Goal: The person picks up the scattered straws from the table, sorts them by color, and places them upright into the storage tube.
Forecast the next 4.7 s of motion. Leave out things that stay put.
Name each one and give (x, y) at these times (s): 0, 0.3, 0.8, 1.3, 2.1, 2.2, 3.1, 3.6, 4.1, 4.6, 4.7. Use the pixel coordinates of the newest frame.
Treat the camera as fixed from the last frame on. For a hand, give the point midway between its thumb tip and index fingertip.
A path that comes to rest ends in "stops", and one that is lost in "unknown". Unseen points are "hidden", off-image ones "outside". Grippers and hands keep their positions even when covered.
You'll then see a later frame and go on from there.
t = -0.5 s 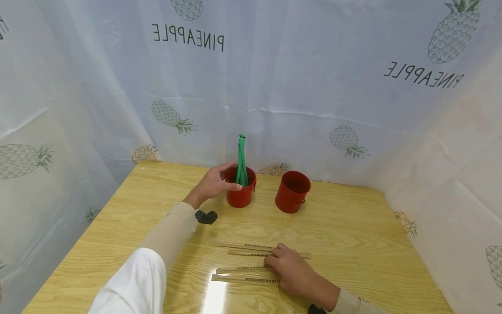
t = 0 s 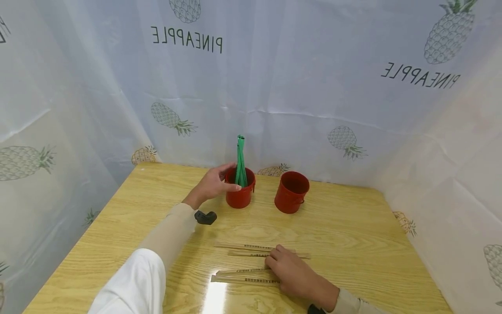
brown paper-wrapped straw: (256, 270) (258, 271) (262, 273) (261, 273) (274, 266) (278, 263) (301, 209) (305, 181) (300, 159) (284, 165) (285, 169)
left hand: (238, 176) (238, 176) (240, 173) (271, 179) (288, 180) (289, 181) (293, 182) (296, 183) stops
right hand: (274, 278) (276, 279) (279, 279) (279, 278) (292, 273) (296, 269) (306, 226) (307, 199) (301, 173) (290, 180) (291, 181)

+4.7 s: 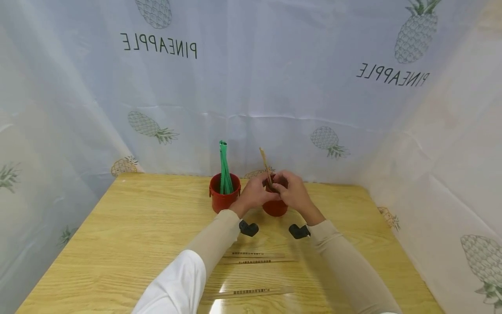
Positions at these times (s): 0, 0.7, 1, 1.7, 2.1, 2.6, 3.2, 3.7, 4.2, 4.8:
brown paper-wrapped straw: (257, 261) (257, 261) (257, 261) (257, 262) (272, 247) (298, 181) (282, 159) (272, 161) (270, 172) (272, 179)
right hand: (275, 184) (276, 255) (273, 263) (272, 264) (288, 253) (302, 201) (283, 175) (277, 179) (276, 181) (281, 199)

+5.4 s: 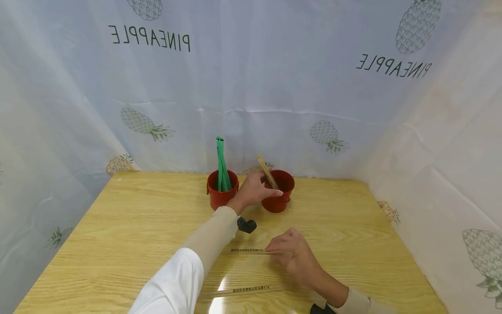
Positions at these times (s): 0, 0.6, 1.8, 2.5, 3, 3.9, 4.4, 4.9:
brown paper-wrapped straw: (247, 290) (247, 290) (276, 246) (288, 158) (279, 152) (269, 176) stops
right hand: (268, 258) (256, 296) (285, 253) (293, 176) (282, 167) (281, 182) (279, 202) (264, 238)

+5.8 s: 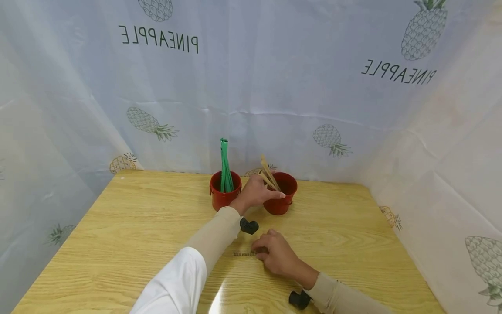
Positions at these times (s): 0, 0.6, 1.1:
brown paper-wrapped straw: (248, 254) (258, 257) (280, 206)
right hand: (254, 258) (271, 258) (294, 222)

